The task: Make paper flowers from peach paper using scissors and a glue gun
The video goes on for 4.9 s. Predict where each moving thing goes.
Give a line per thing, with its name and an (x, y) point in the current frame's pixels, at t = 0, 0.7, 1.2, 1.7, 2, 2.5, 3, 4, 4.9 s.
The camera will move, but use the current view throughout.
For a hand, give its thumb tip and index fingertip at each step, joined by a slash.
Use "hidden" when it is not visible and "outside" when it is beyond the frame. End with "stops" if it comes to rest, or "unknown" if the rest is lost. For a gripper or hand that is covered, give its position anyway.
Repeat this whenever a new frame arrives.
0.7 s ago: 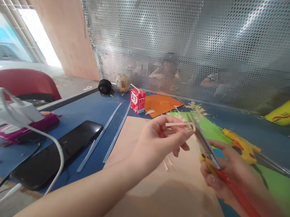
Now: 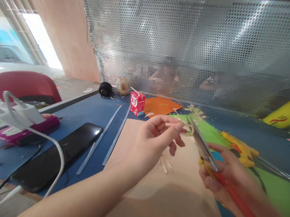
left hand: (183, 124)/(182, 127) (185, 126)/(183, 130) (184, 125)/(181, 129) (185, 125)/(181, 128) (183, 123)/(178, 127) (180, 121)/(177, 125) (180, 122)/(175, 123) (182, 123)/(180, 125) (180, 121)/(175, 124)
right hand: (199, 166)/(201, 148) (198, 167)/(200, 148) (199, 166)/(200, 148) (197, 167)/(199, 148) (197, 169)/(199, 150) (196, 172)/(198, 150) (198, 173)/(196, 151) (199, 176)/(199, 153) (197, 164)/(197, 149)

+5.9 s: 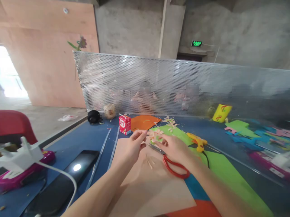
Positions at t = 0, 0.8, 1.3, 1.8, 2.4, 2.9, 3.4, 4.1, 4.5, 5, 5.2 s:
thin folded peach paper strip: (149, 133) (154, 138) (151, 138) (147, 139) (147, 134) (146, 132) (144, 127) (152, 134) stops
peach paper flower with green center: (157, 137) (157, 137) (157, 137) (157, 137) (157, 137) (160, 135) (161, 128) (159, 142) stops
left hand: (147, 131)/(147, 135) (153, 140)/(154, 142) (151, 139)/(151, 141) (146, 142)/(147, 142) (145, 136)/(144, 137) (144, 133)/(143, 134) (144, 128)/(142, 128) (151, 135)/(150, 137) stops
right hand: (158, 142)/(157, 142) (156, 141)/(156, 143) (159, 135)/(158, 137) (164, 151)/(164, 148) (177, 133)/(178, 131) (164, 132)/(164, 131) (165, 130)/(169, 128) (159, 139)/(160, 133) (160, 137)/(162, 135) stops

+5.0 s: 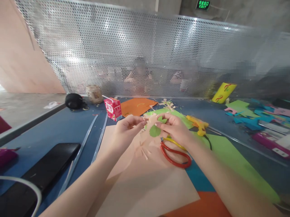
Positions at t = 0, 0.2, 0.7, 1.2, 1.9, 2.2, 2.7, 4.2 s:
peach paper flower with green center: (155, 130) (154, 130) (155, 129) (153, 131) (153, 131) (153, 132) (154, 130) (162, 131)
right hand: (155, 124)/(157, 121) (156, 124)/(158, 120) (156, 122)/(158, 119) (153, 125)/(156, 119) (154, 125)/(158, 120) (154, 126)/(158, 120) (155, 125)/(159, 119) (166, 122)/(166, 122)

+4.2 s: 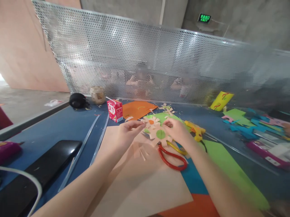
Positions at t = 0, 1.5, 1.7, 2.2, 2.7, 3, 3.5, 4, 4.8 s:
yellow glue gun: (196, 130) (194, 128) (195, 129) (192, 105) (169, 111) (167, 113) (167, 113) (169, 114) (170, 116)
thin folded peach paper strip: (145, 122) (146, 126) (145, 123) (142, 117) (155, 130) (155, 132) (145, 122) (134, 111) (134, 111)
left hand: (145, 125)/(144, 125) (147, 128)/(147, 128) (145, 125)/(144, 126) (142, 120)/(140, 121) (157, 129)/(157, 136) (157, 132)/(156, 133) (145, 123)/(145, 124) (131, 112)/(131, 112) (130, 108)/(129, 110)
right hand: (165, 125)/(165, 126) (193, 129)/(196, 129) (194, 130)/(196, 129) (178, 113)/(179, 112) (158, 129)/(161, 122) (158, 130)/(161, 124) (161, 125)/(164, 123) (165, 124)/(167, 128) (165, 124)/(165, 131)

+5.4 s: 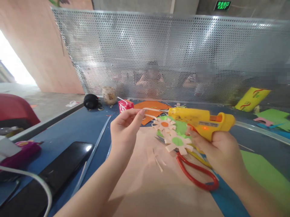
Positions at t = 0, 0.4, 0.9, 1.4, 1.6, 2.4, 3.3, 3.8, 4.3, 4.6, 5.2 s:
yellow glue gun: (202, 121) (202, 120) (202, 120) (201, 120) (202, 119) (200, 124) (197, 126) (197, 125) (194, 122) (197, 115) (220, 126)
thin folded peach paper strip: (150, 112) (150, 112) (150, 112) (150, 112) (151, 112) (148, 113) (148, 115) (148, 114) (153, 114) (155, 114) (162, 126)
left hand: (145, 110)/(145, 112) (145, 110)/(144, 112) (145, 110)/(144, 112) (146, 110)/(145, 111) (147, 111)/(145, 113) (144, 112)/(143, 113) (146, 112)/(145, 115) (145, 113)/(145, 114) (149, 113)/(147, 114) (149, 112)/(149, 115) (161, 126)/(159, 129)
right hand: (188, 129)/(189, 138) (188, 129)/(189, 139) (188, 129)/(190, 139) (189, 129)/(190, 138) (190, 128)/(191, 135) (189, 134)/(192, 148) (188, 135)/(202, 154) (188, 134)/(198, 148) (186, 131)/(190, 135) (193, 120)/(193, 126) (210, 122)/(209, 122)

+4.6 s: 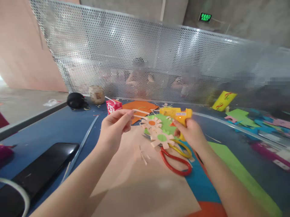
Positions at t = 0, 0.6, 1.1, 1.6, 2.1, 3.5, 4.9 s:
yellow glue gun: (177, 115) (197, 124) (197, 129) stops
thin folded peach paper strip: (139, 113) (146, 124) (143, 125) (139, 125) (137, 125) (133, 115) (140, 121)
peach paper flower with green center: (162, 138) (162, 138) (162, 138) (157, 141) (157, 143) (161, 143) (162, 137)
peach paper flower with orange center: (151, 123) (151, 123) (151, 123) (151, 123) (151, 123) (149, 113) (154, 119)
left hand: (134, 111)/(133, 114) (145, 124)/(144, 127) (145, 124)/(144, 127) (140, 125)/(141, 126) (137, 124)/(139, 125) (130, 117)/(131, 119) (138, 120)/(138, 123)
right hand: (174, 119)/(175, 124) (189, 121)/(189, 121) (165, 137)/(166, 130) (159, 144)/(161, 133) (155, 143)/(158, 134) (157, 116)/(159, 115) (164, 133)/(164, 131)

